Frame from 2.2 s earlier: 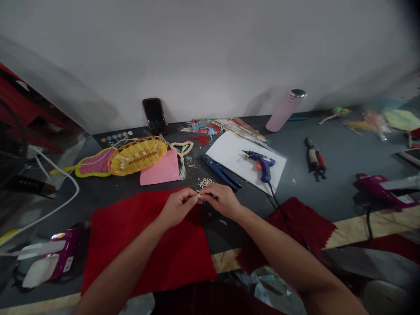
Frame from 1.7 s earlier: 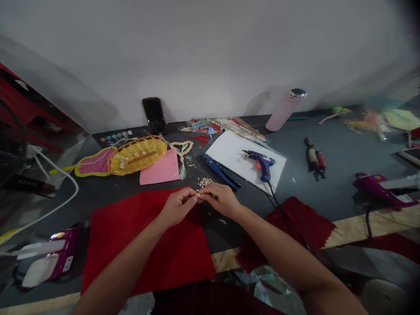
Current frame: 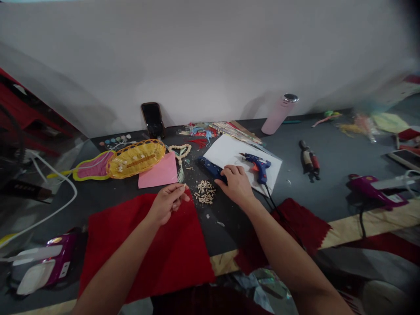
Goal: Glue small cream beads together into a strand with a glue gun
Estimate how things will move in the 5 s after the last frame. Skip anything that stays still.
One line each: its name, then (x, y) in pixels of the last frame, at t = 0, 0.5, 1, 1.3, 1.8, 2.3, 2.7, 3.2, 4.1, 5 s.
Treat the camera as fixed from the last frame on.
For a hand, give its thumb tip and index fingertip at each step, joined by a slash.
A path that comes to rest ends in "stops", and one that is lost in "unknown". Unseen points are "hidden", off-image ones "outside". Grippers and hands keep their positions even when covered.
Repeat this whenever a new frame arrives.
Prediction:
blue cutting pliers: (214, 171) (213, 169) (214, 170) (218, 155) (220, 147) (204, 158) (212, 162) (218, 163) (186, 187) (186, 188)
thin wooden stick: (183, 186) (184, 186) (185, 187) (185, 188) (186, 189) (175, 178) (186, 189) (182, 186) (168, 183) (167, 183)
left hand: (184, 187)/(187, 189) (185, 187)/(187, 191) (185, 188)/(188, 192) (186, 189)/(189, 192) (187, 189)/(189, 193) (175, 182)/(178, 184) (187, 191)/(188, 195) (184, 187)/(186, 188) (173, 183)/(176, 186) (173, 183)/(173, 189)
right hand: (219, 180)/(222, 174) (221, 179)/(225, 178) (224, 180)/(223, 171) (225, 171)/(225, 170) (226, 169)/(227, 166) (218, 183)/(215, 170) (210, 200)/(207, 176) (211, 196)/(214, 168) (203, 202)/(197, 179) (205, 200)/(197, 182)

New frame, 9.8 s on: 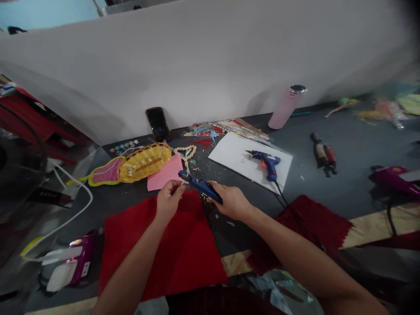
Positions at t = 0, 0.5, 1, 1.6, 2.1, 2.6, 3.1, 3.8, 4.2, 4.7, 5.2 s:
left hand: (183, 186)/(182, 185) (182, 187)/(182, 190) (184, 186)/(183, 189) (183, 189)/(179, 194) (183, 187)/(182, 192) (183, 188)/(181, 194) (183, 186)/(183, 190) (182, 188)/(179, 194) (183, 186)/(183, 188) (182, 189)/(180, 193) (183, 188)/(181, 193)

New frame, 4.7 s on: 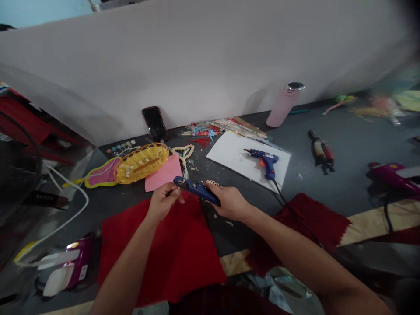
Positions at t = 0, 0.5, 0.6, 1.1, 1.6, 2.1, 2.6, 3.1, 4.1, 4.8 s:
blue cutting pliers: (198, 189) (198, 188) (197, 189) (197, 191) (197, 189) (197, 192) (196, 189) (211, 170) stops
thin wooden stick: (177, 188) (177, 187) (176, 189) (175, 192) (176, 188) (175, 193) (175, 188) (182, 184) (187, 187) (180, 186)
left hand: (180, 190)/(178, 194) (181, 189)/(179, 194) (181, 190)/(178, 195) (180, 192)/(179, 198) (182, 188)/(180, 192) (183, 193)/(182, 197) (181, 189)/(180, 193) (184, 187)/(185, 189) (188, 192)/(188, 195) (184, 189)/(186, 190)
right hand: (212, 201)/(205, 185) (212, 201)/(205, 184) (212, 201)/(204, 184) (213, 203)/(204, 188) (210, 201)/(204, 185) (212, 203)/(203, 185) (212, 200)/(206, 185) (216, 182)/(218, 170) (227, 191)/(226, 187) (232, 202)/(230, 204)

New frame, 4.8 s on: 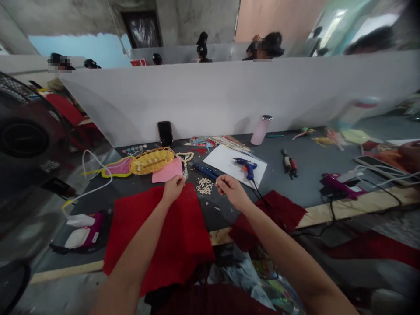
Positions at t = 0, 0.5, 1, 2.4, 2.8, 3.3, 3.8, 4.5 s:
thin wooden stick: (182, 178) (181, 179) (181, 178) (190, 182) (191, 183) (191, 182) (186, 177) (193, 183)
left hand: (185, 179)/(186, 181) (185, 180)/(185, 183) (184, 180)/(185, 183) (189, 183)/(190, 186) (189, 184)/(191, 186) (190, 184)/(192, 185) (187, 179)/(189, 180) (193, 185)/(196, 183)
right hand: (219, 181)/(218, 185) (218, 188)/(217, 188) (211, 190)/(210, 188) (216, 180)/(207, 178) (214, 183)/(206, 182) (210, 185)/(200, 184) (203, 184)/(199, 184) (202, 180)/(199, 180)

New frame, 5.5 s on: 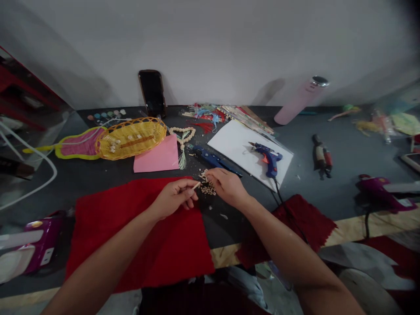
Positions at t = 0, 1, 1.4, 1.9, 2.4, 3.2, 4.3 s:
thin wooden stick: (195, 186) (192, 180) (191, 182) (192, 182) (193, 181) (187, 196) (196, 191)
left hand: (194, 190)/(199, 185) (192, 186)/(195, 177) (191, 186)/(195, 177) (192, 186)/(196, 178) (192, 186)/(196, 178) (194, 189)/(198, 188) (194, 195)/(196, 192)
right hand: (210, 178)/(205, 177) (207, 179)/(204, 180) (214, 177)/(208, 175) (205, 180)/(197, 179) (204, 181)/(201, 183) (201, 185)/(198, 185) (204, 194)/(199, 191)

